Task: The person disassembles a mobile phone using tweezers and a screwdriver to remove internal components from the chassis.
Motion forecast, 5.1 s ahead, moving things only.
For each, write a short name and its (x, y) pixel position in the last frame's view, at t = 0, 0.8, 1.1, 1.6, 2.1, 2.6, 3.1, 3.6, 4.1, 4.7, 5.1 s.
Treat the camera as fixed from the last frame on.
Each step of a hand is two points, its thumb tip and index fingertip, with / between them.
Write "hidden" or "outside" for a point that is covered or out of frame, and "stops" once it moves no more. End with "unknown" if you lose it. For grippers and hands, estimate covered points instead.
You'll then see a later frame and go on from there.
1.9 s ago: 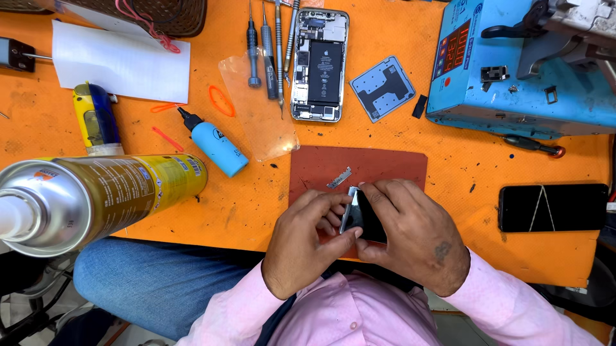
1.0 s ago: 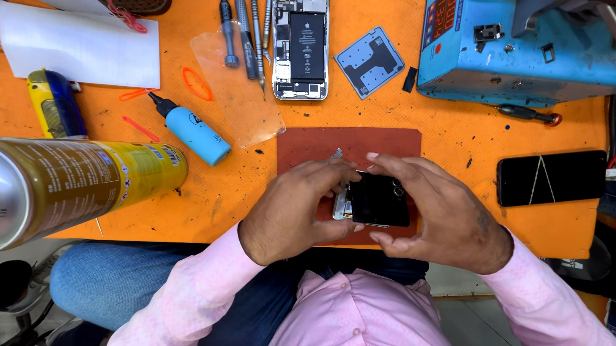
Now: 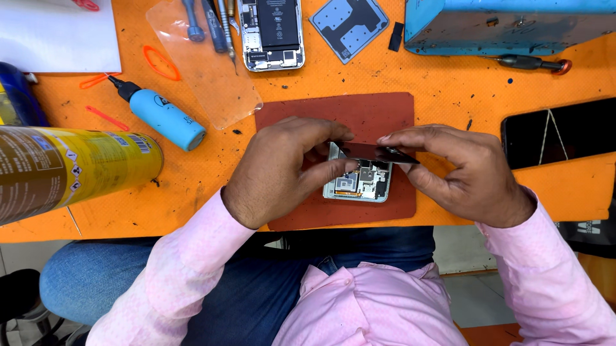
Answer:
flip phone with loose black cover screen: (362, 171) (363, 166) (365, 165) (367, 162) (366, 163) (365, 165) (368, 162) stops
left hand: (351, 169)/(347, 134) (351, 147)/(351, 134) (350, 143)/(347, 133) (351, 140)/(353, 124) (350, 144)/(358, 125) (353, 140)/(358, 122) (350, 141)/(364, 119) (352, 137)/(361, 121) stops
right hand: (405, 165)/(393, 139) (408, 147)/(400, 126) (413, 157)/(415, 120) (403, 149)/(404, 122) (402, 145)/(404, 132) (402, 145)/(404, 129) (400, 149)/(408, 128) (398, 142)/(417, 119) (398, 138)/(428, 122) (399, 135)/(435, 129) (390, 148)/(440, 102)

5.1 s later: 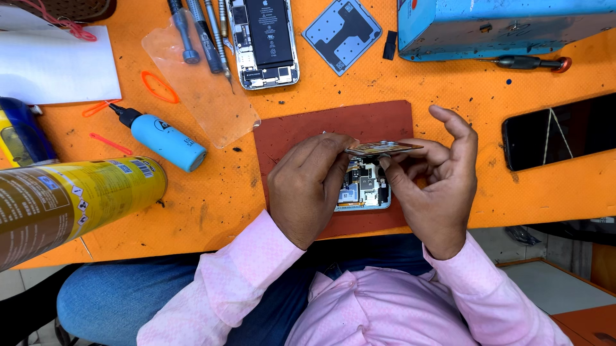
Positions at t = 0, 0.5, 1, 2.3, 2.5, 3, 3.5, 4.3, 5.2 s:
left hand: (347, 154)/(349, 141) (346, 158)/(350, 143) (342, 161)/(346, 140) (336, 197)/(348, 156) (350, 223)/(353, 154) (351, 210)/(352, 139) (349, 210)/(355, 139) (337, 204)/(333, 135) (344, 213)/(340, 134)
right hand: (385, 159)/(432, 113) (390, 157)/(431, 114) (390, 157)/(421, 127) (386, 190)/(400, 172) (389, 195)/(401, 178) (390, 192)/(412, 162) (381, 211)/(394, 138) (377, 206)/(394, 149) (379, 208)/(393, 150)

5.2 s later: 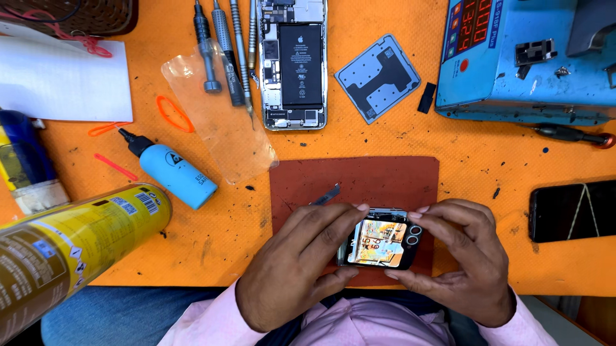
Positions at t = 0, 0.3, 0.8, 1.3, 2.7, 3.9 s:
flip phone with loose black cover screen: (380, 239) (379, 235) (375, 228) (378, 236) (369, 220) (369, 222)
left hand: (355, 280)/(363, 204) (353, 270)/(361, 211) (349, 255)/(362, 220) (350, 267)/(360, 217) (355, 259)/(337, 215) (360, 293)/(346, 243)
right hand: (389, 270)/(414, 216) (390, 269)/(416, 219) (390, 270)/(411, 231) (391, 269)/(415, 217) (387, 272)/(435, 200) (356, 260)/(409, 197)

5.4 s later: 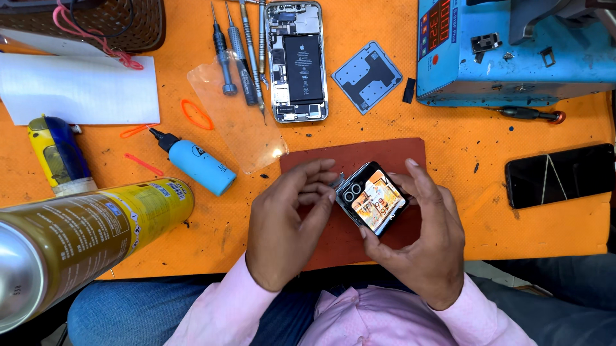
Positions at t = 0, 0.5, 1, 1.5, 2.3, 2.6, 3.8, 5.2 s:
flip phone with loose black cover screen: (372, 199) (367, 203) (367, 210) (367, 209) (366, 211) (358, 209) (363, 206) hidden
left hand: (329, 196)/(327, 162) (342, 231)/(335, 170) (350, 235)/(333, 180) (303, 222)/(295, 195) (233, 215)/(232, 193) (177, 308)/(150, 324) (315, 310)/(322, 276) outside
right hand: (369, 227)/(413, 161) (367, 231)/(414, 162) (386, 232)/(395, 161) (385, 229)/(393, 164) (374, 234)/(393, 169) (368, 228)/(386, 167) (370, 228)/(389, 164) unknown

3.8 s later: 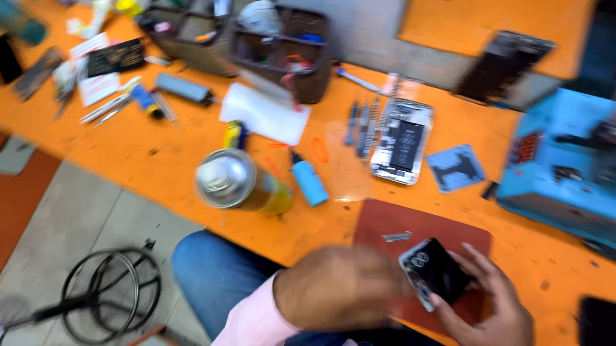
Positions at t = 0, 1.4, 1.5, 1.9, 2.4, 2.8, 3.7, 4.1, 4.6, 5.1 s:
flip phone with loose black cover screen: (434, 274) hidden hidden (433, 279) (444, 287) (446, 288) (442, 286) stops
metal tweezers: (65, 100) (59, 90) (62, 90) (120, 129) (235, 205) (378, 300) (390, 308) stops
left hand: (385, 310)/(399, 288) (68, 110)/(54, 110) (67, 108)/(53, 110) unknown

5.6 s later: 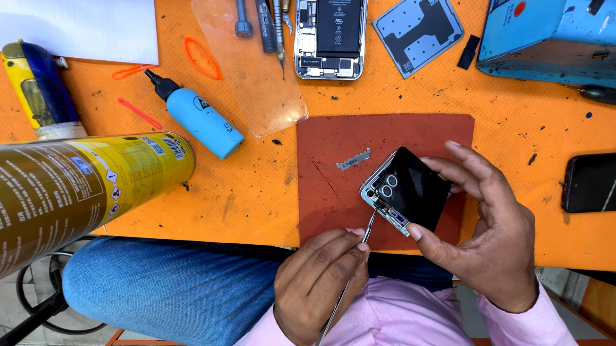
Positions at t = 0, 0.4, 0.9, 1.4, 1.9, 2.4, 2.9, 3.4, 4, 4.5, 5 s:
metal tweezers: (348, 277) (346, 279) (353, 277) (361, 274) (343, 276) (327, 258) (332, 259) (291, 213) (291, 211) (300, 231) (300, 228)
left hand: (366, 250)/(360, 246) (365, 253)/(362, 245) (369, 250)/(363, 247) (377, 250)/(368, 246) (367, 254)/(354, 251) (350, 247)/(347, 238) (352, 255)/(352, 242) (286, 238)/(301, 205) (299, 215)/(309, 180) (357, 243)/(367, 208) (360, 234)/(364, 204)

